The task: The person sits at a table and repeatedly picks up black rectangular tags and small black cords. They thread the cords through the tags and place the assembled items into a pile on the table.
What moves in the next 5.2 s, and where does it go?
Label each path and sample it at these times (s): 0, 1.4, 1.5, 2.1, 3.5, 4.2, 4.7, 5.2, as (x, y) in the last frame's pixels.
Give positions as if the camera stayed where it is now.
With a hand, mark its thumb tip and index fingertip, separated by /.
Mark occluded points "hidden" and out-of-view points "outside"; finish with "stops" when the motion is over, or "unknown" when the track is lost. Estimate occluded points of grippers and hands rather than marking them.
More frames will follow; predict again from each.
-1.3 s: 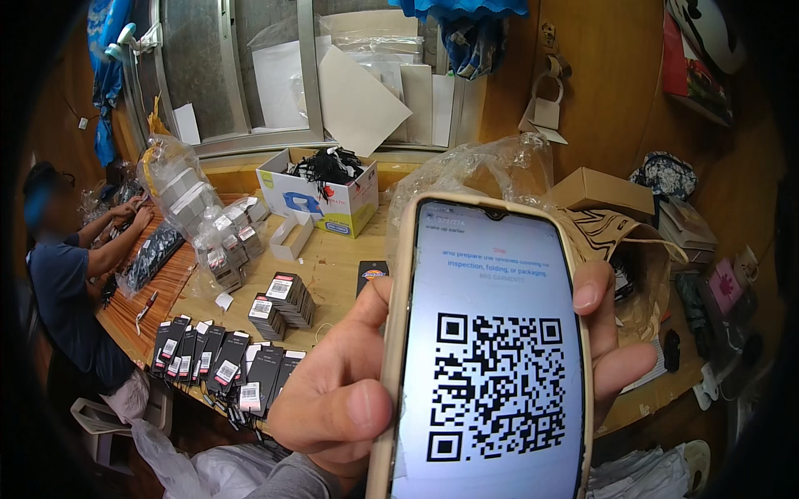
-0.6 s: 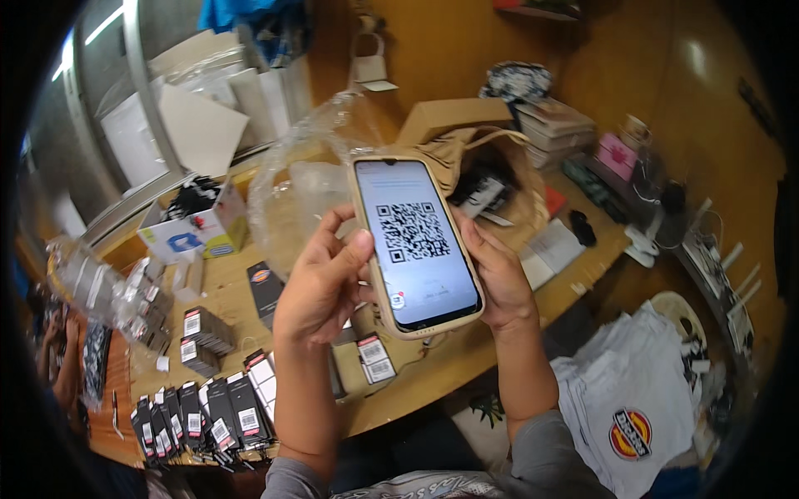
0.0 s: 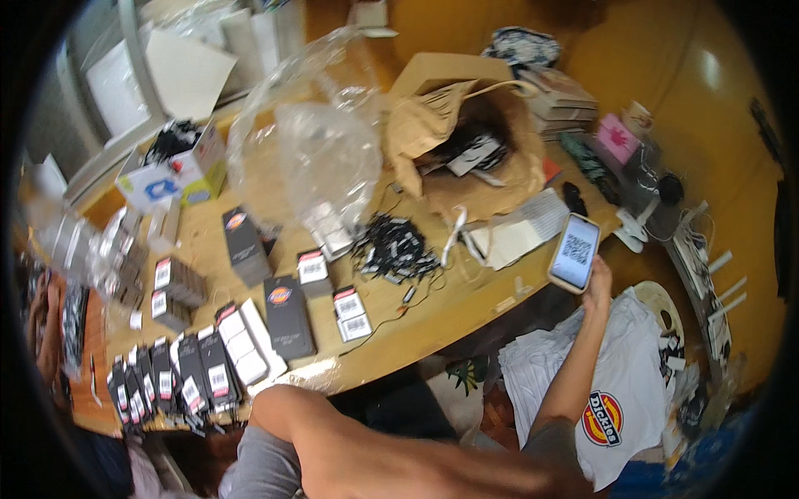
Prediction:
smartphone in beige case: (574, 253) (536, 227) stops
long white tag with red logo: (237, 339) (237, 339) (237, 339) (240, 337) (275, 347) (233, 343) (266, 350) (307, 364)
black Dickies tag: (288, 317) (288, 317) (288, 317) (263, 350) (302, 367) (270, 365) (305, 377) (329, 377)
small barcode tag: (348, 303) (348, 303) (348, 303) (348, 303) (352, 296) (261, 349) (286, 358) (316, 358)
left hand: outside/(575, 489) (258, 348)/(221, 299) (257, 348)/(220, 299) (238, 332)/(223, 314) (275, 349)/(278, 344) (250, 347)/(244, 335) (265, 352)/(281, 339) (297, 349)/(314, 340)
right hand: (594, 255)/(584, 254) (302, 321)/(296, 273) (303, 321)/(297, 274) (276, 317)/(273, 297) (364, 301)/(363, 274) (352, 355)/(351, 347) (394, 373)/(396, 370) (412, 286)/(419, 286)

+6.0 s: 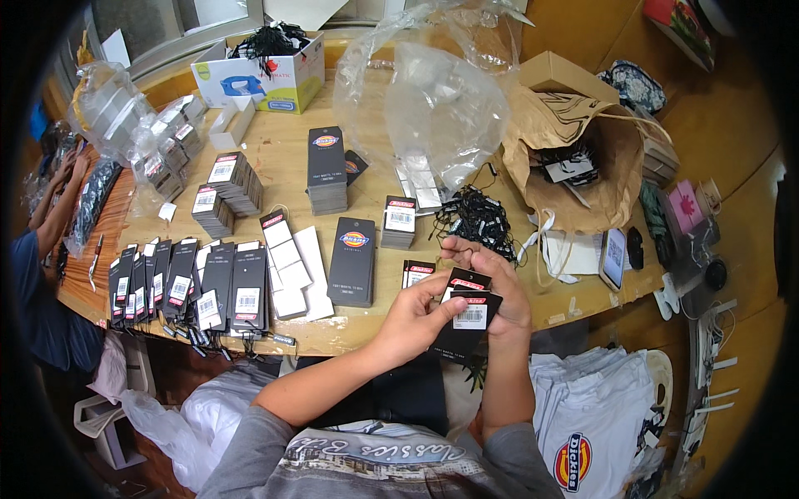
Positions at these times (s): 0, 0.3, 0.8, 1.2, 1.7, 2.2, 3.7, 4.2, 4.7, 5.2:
long white tag with red logo: (466, 287) (451, 302) (418, 294) (364, 264) (377, 264) (400, 294) hidden (403, 303) (425, 295) (412, 310)
black Dickies tag: (463, 329) (444, 345) (422, 339) (405, 306) (389, 303) (406, 295) (422, 307) (413, 302) (435, 292) (428, 312)
small barcode tag: (471, 312) (452, 331) (427, 320) (395, 275) (415, 280) (418, 289) (429, 298) (425, 302) (437, 294) (437, 303)
black cord with plastic seal: (459, 253) (474, 252) (512, 251) (489, 274) (458, 302) (448, 292) (438, 297) (422, 309) (426, 318) (430, 315)
left hand: (464, 301)/(473, 290) (450, 317)/(460, 309) (423, 305)/(428, 294) (377, 264)/(396, 258) (411, 288)/(397, 263) (413, 303)/(412, 284) (408, 315)/(420, 288) (396, 306)/(403, 289) (392, 318)/(420, 300) (399, 327)/(427, 310)
right hand: (474, 256)/(454, 245) (486, 255)/(472, 253) (537, 238)/(533, 219) (534, 197)/(531, 195) (444, 289)/(450, 281) (435, 294)/(443, 289) (434, 293)/(446, 292) (424, 309)/(441, 307) stops

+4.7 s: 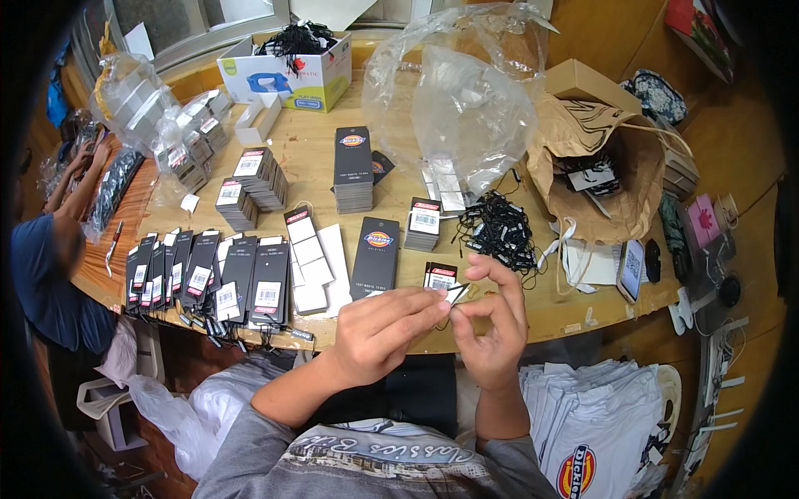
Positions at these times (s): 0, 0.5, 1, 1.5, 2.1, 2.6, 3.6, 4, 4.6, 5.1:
long white tag with red logo: (447, 297) (434, 311) (420, 325) (434, 336) (418, 355) (394, 312) (369, 285) (366, 284) (358, 295) (229, 425)
black Dickies tag: (457, 294) (448, 314) (449, 316) (450, 321) (449, 327) (420, 297) hidden hidden hidden hidden
small barcode tag: (459, 297) (458, 305) (454, 311) (453, 315) (454, 318) (439, 311) hidden hidden hidden hidden
black cord with plastic seal: (447, 319) (451, 317) (456, 314) (460, 311) (456, 318) (467, 318) (461, 310) (458, 318) (450, 334) (342, 387)
left hand: (413, 318)/(442, 302) (419, 328)/(448, 312) (434, 329)/(444, 310) (440, 324)/(441, 317) (443, 331)/(441, 317) (372, 288)/(365, 281) (436, 313)/(435, 277) (445, 325)/(446, 278) (443, 355)/(449, 321) (275, 442)/(323, 425)
right hand: (449, 311)/(466, 310) (451, 308)/(461, 309) (456, 312)/(465, 312) (452, 318)/(462, 318) (447, 323)/(459, 299) (459, 325)/(459, 316) (473, 306)/(473, 297) (468, 309)/(467, 303) (459, 322)/(461, 318) (342, 390)/(367, 363)

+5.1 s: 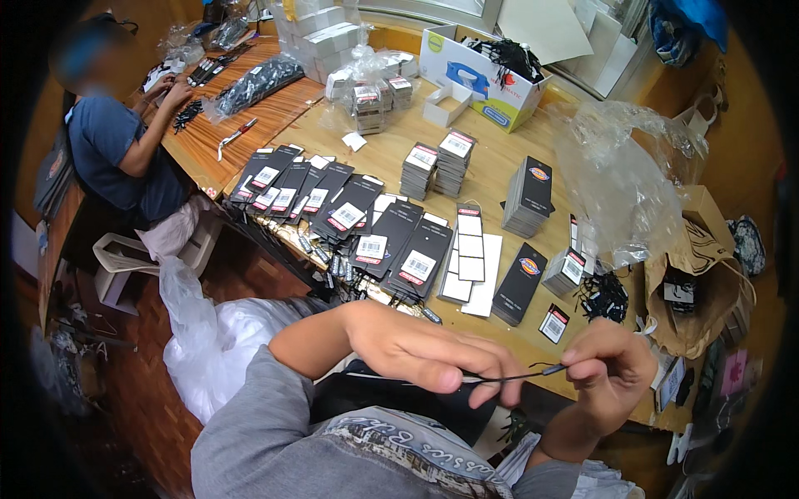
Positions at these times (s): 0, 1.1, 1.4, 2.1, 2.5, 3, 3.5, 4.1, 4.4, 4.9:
long white tag with red logo: (375, 377) (365, 222) (365, 200) stops
long white tag with red logo: (471, 243) (471, 243) (471, 243) (496, 241) (520, 270) (517, 288) (527, 299) (532, 326) (531, 327) (548, 334)
black Dickies tag: (519, 283) (519, 283) (519, 283) (545, 267) (533, 298) (526, 322) (527, 334) (527, 363) (526, 364) (536, 368)
small barcode tag: (554, 323) (554, 323) (554, 323) (554, 323) (554, 323) (551, 321) (547, 335) (529, 354) (528, 355) (541, 359)
black cord with plastic seal: hidden hidden hidden hidden hidden hidden (626, 342) (615, 343) (621, 341) (660, 312)
left hand: (454, 408)/(474, 404) (419, 239)/(435, 209) (460, 264)/(483, 194) (492, 222)/(488, 196) (525, 280)/(527, 266) (522, 302)/(521, 289) (524, 317)/(524, 308) (523, 346)/(528, 335) (523, 347)/(528, 336) (537, 349)/(543, 342)
right hand: (564, 370)/(570, 356) (525, 289)/(548, 255) (507, 293)/(533, 248) (550, 248)/(554, 232) (553, 291)/(571, 274) (546, 337)/(571, 318) (556, 331)/(569, 329) (616, 344)/(621, 341) (620, 339)/(626, 336) (660, 317)/(660, 308)

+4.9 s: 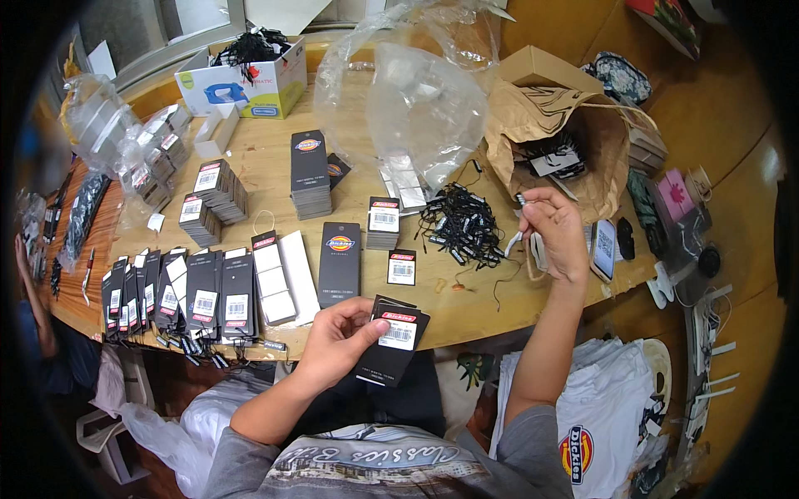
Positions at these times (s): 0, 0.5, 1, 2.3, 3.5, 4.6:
long white tag with red logo: (390, 303) (425, 289) (406, 293) (340, 294) (377, 309) (373, 311)
black Dickies tag: (391, 347) (433, 331) (417, 335) (357, 312) (382, 307) (382, 313)
small barcode tag: (398, 331) (442, 318) (424, 320) (382, 301) (389, 303) (391, 311)
black cord with plastic seal: (522, 202) (442, 262) (432, 275) (394, 309) (396, 333) (391, 336)
left hand: (385, 325)/(390, 312) (428, 311)/(433, 302) (413, 317)/(420, 303) (370, 305)/(343, 292) (373, 318)/(374, 294) (363, 319)/(379, 299)
right hand: (529, 206)/(525, 195) (451, 270)/(438, 265) (434, 282)/(419, 275) (400, 308)/(404, 305) (407, 302)/(406, 297) (395, 310)/(408, 299)

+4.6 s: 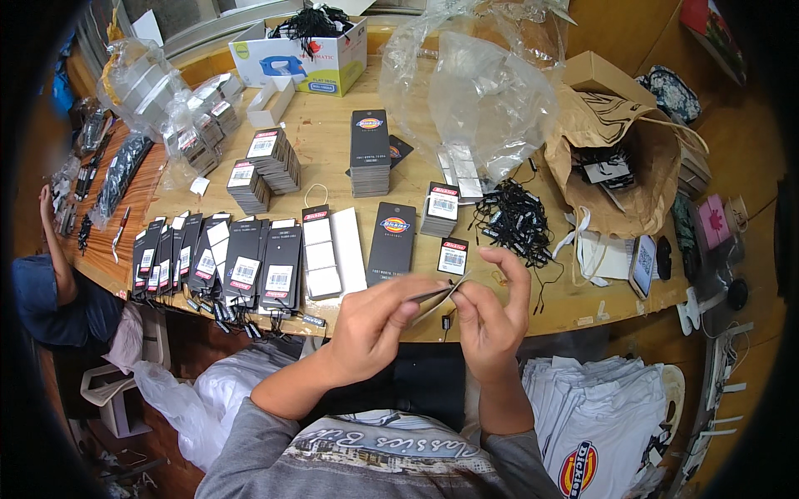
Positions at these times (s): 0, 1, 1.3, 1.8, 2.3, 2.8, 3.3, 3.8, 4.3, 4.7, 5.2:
long white tag with red logo: (427, 296) (403, 326) (404, 351) (403, 296) (386, 303) (414, 302) (409, 332) (402, 318) (395, 305) (396, 306) (403, 312)
black Dickies tag: (434, 299) (417, 320) (415, 339) (423, 313) (392, 314) (431, 296) (417, 349) hidden hidden hidden hidden
small barcode tag: (443, 298) (435, 302) (441, 303) (439, 319) (419, 309) (448, 290) (445, 321) hidden hidden hidden hidden
black cord with plastic seal: (446, 322) (432, 324) (437, 329) (459, 320) (440, 303) (461, 295) (470, 313) (476, 305) (459, 304) (459, 307) (450, 330)
left hand: (416, 303)/(435, 284) (429, 305)/(430, 293) (434, 301)/(430, 300) (372, 282)/(336, 236) (351, 267)/(332, 234) (330, 272)/(309, 222) (409, 308)/(409, 295) (417, 301)/(425, 286) (429, 307)/(436, 282) (433, 318)/(435, 282) (445, 341)/(445, 274)
right hand: (448, 298)/(463, 288) (434, 310)/(445, 298) (435, 311)/(451, 300) (465, 318)/(466, 314) (462, 297)/(461, 279) (456, 299)/(457, 290) (479, 304)/(483, 286) (489, 306)/(488, 285) (473, 299)/(474, 288) (472, 298)/(470, 290) (459, 316)/(456, 311)

